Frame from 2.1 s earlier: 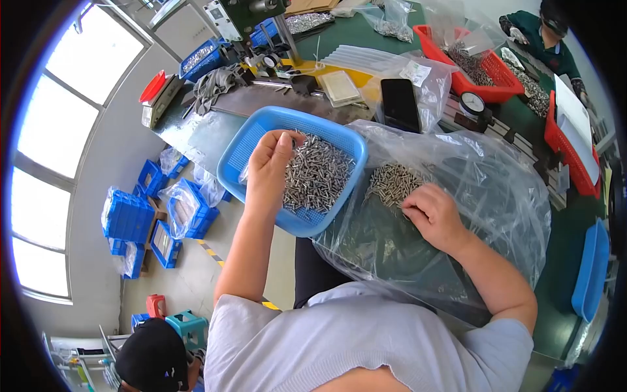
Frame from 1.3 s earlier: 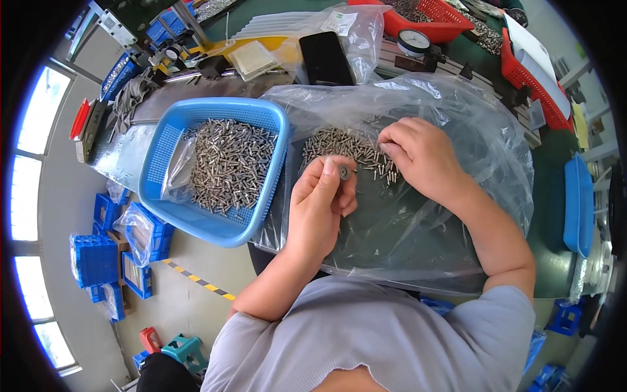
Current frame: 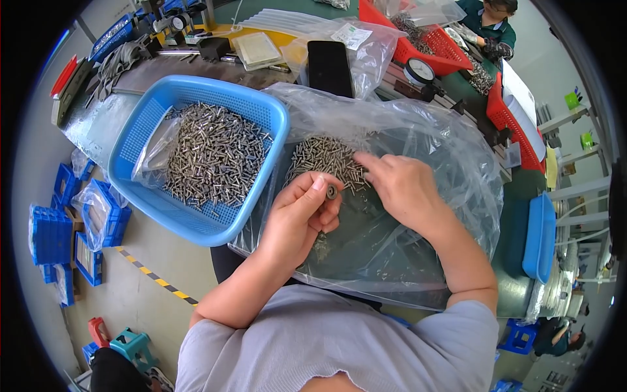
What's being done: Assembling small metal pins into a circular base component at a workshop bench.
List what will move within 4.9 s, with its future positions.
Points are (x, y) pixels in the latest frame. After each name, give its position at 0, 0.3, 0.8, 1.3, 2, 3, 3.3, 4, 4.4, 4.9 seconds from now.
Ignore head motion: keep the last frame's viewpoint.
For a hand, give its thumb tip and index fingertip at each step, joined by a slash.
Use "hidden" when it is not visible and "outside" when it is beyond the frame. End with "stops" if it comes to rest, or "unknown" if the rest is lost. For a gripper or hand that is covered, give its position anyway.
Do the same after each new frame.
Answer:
small round metal base: (331, 192) (332, 192) (336, 193) (340, 193) (334, 192) (331, 222) (330, 222) (327, 210) (333, 215) (334, 219)
small pile of metal pins: (326, 162) (333, 158) (335, 154) (326, 155) (312, 161) (326, 168) stops
small metal pin: hidden hidden hidden hidden hidden hidden hidden (347, 191) (339, 213) (338, 217)
left hand: (320, 177)/(339, 187) (322, 178)/(340, 187) (327, 180)/(343, 189) (332, 181)/(347, 191) (323, 178)/(339, 187) (322, 210)/(340, 212) (319, 212)/(337, 213) (314, 204)/(329, 197) (319, 207)/(331, 202) (324, 210)/(334, 205)
right hand: (373, 176)/(364, 157) (393, 157)/(389, 133) (378, 140)/(381, 117) (350, 144)/(352, 116) (350, 182)/(339, 156) (392, 178)/(391, 161) (356, 206)/(358, 185) (355, 192)/(349, 185) (348, 213)/(346, 206) (345, 217)/(345, 211)

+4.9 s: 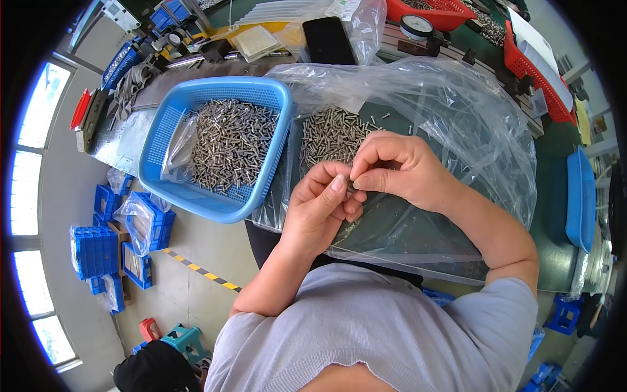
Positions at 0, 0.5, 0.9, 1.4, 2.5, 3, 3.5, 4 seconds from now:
small round metal base: (350, 186) (351, 189) (350, 186) (326, 170) (345, 179) (347, 184) (347, 187) (322, 168)
left hand: (337, 177)/(349, 172) (339, 182)/(352, 180) (338, 175)/(354, 176) (309, 164)/(330, 160) (331, 172)/(345, 169) (333, 176)/(346, 174) (336, 177)/(350, 178) (305, 164)/(326, 159)
right hand: (359, 181)/(359, 176) (355, 189)/(361, 179) (356, 192)/(365, 176) (368, 172)/(367, 164) (360, 174)/(368, 173) (358, 179)/(369, 175) (352, 190)/(356, 174) (362, 174)/(357, 166)

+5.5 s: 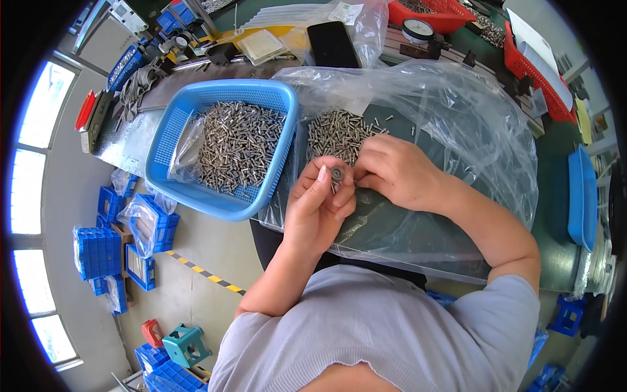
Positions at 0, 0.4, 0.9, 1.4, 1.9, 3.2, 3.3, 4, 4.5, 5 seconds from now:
small round metal base: (337, 174) (351, 181) (352, 186) (354, 184) (340, 178) (356, 183) (358, 184) (360, 189) (363, 191) (346, 177)
left hand: (320, 169)/(339, 162) (337, 175)/(348, 169) (338, 177)/(348, 177) (340, 176)/(356, 176) (323, 173)/(341, 165) (342, 178)/(356, 177) (347, 179)/(358, 177) (350, 184)/(359, 180) (349, 182)/(363, 182) (330, 169)/(350, 168)
right hand: (366, 181)/(366, 172) (362, 176)/(368, 173) (359, 189)/(362, 174) (362, 187)/(367, 173) (375, 162)/(377, 156) (368, 186)/(375, 176) (369, 188)/(377, 178) (368, 194)/(379, 181) (368, 198)/(375, 177) (383, 183)/(381, 167)

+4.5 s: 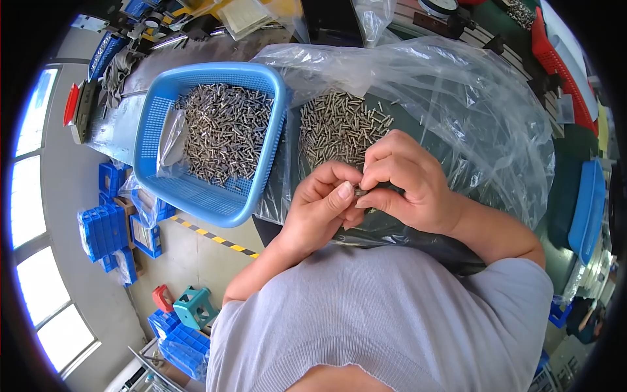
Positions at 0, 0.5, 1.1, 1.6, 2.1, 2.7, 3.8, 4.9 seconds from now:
small round metal base: (359, 192) (340, 175) (345, 179) (345, 181) (349, 180) (353, 185) (355, 192) (339, 172)
small metal pin: hidden hidden hidden (362, 164) (363, 166) (357, 187) (359, 194) hidden
left hand: (344, 183)/(359, 180) (323, 167)/(346, 164) (328, 170)/(348, 165) (331, 172)/(347, 169) (333, 170)/(350, 170) (341, 174)/(356, 172) (343, 183)/(355, 179) (324, 165)/(347, 158)
right hand: (363, 202)/(372, 182) (382, 175)/(381, 161) (373, 175)/(379, 172) (374, 169)/(374, 159) (374, 164)/(376, 159) (366, 186)/(369, 178) (364, 199)/(371, 186) (390, 158)/(387, 147)

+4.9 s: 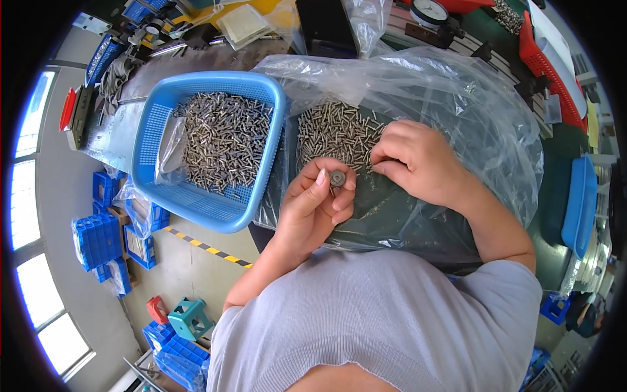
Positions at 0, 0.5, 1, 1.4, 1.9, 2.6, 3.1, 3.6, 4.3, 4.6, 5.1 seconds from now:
small round metal base: (337, 178) (340, 181) (349, 186) (350, 189) (349, 190) (336, 179) (335, 183) (346, 187) (348, 189) (337, 181) (341, 183)
left hand: (322, 172)/(344, 165) (323, 173)/(342, 171) (334, 178)/(350, 176) (338, 181)/(353, 179) (338, 182)/(352, 180) (318, 173)/(338, 171) (318, 175)/(337, 176) (333, 182)/(346, 177) (336, 183)/(349, 178) (321, 175)/(338, 167) (325, 176)/(340, 172)
right hand: (385, 164)/(382, 154) (375, 171)/(380, 169) (366, 183)/(364, 176) (363, 192)/(364, 184) (362, 194)/(363, 185) (367, 173)/(367, 163) (366, 183)/(374, 176) (362, 184)/(365, 179) (358, 190)/(362, 176) (370, 169)/(375, 160) (366, 178)/(373, 171)

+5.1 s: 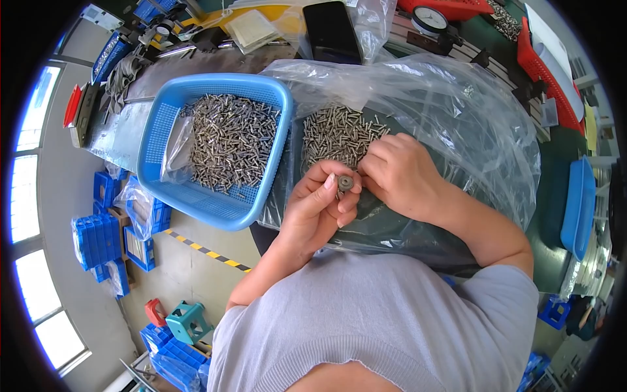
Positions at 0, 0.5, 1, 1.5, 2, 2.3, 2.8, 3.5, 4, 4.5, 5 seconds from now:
small round metal base: (345, 183) (354, 188) (352, 192) (350, 183) (350, 183) (350, 186) (356, 192) (351, 185) (348, 186) (351, 188) (351, 192)
left hand: (329, 176)/(344, 173) (339, 180)/(353, 177) (341, 183)/(355, 181) (336, 174)/(356, 174) (335, 177)/(354, 173) (337, 178)/(352, 174) (345, 184)/(356, 181) (338, 177)/(356, 177) (333, 177)/(352, 176) (338, 179)/(351, 178) (341, 181)/(354, 181)
right hand: (368, 180)/(375, 173) (366, 178)/(366, 178) (360, 191)/(361, 181) (375, 178)/(378, 169) (386, 173)/(386, 162) (381, 175)/(385, 165) (364, 194)/(369, 184) (368, 187)/(374, 177) (372, 176)/(377, 165) (366, 180)/(367, 179) (359, 190)/(358, 180)

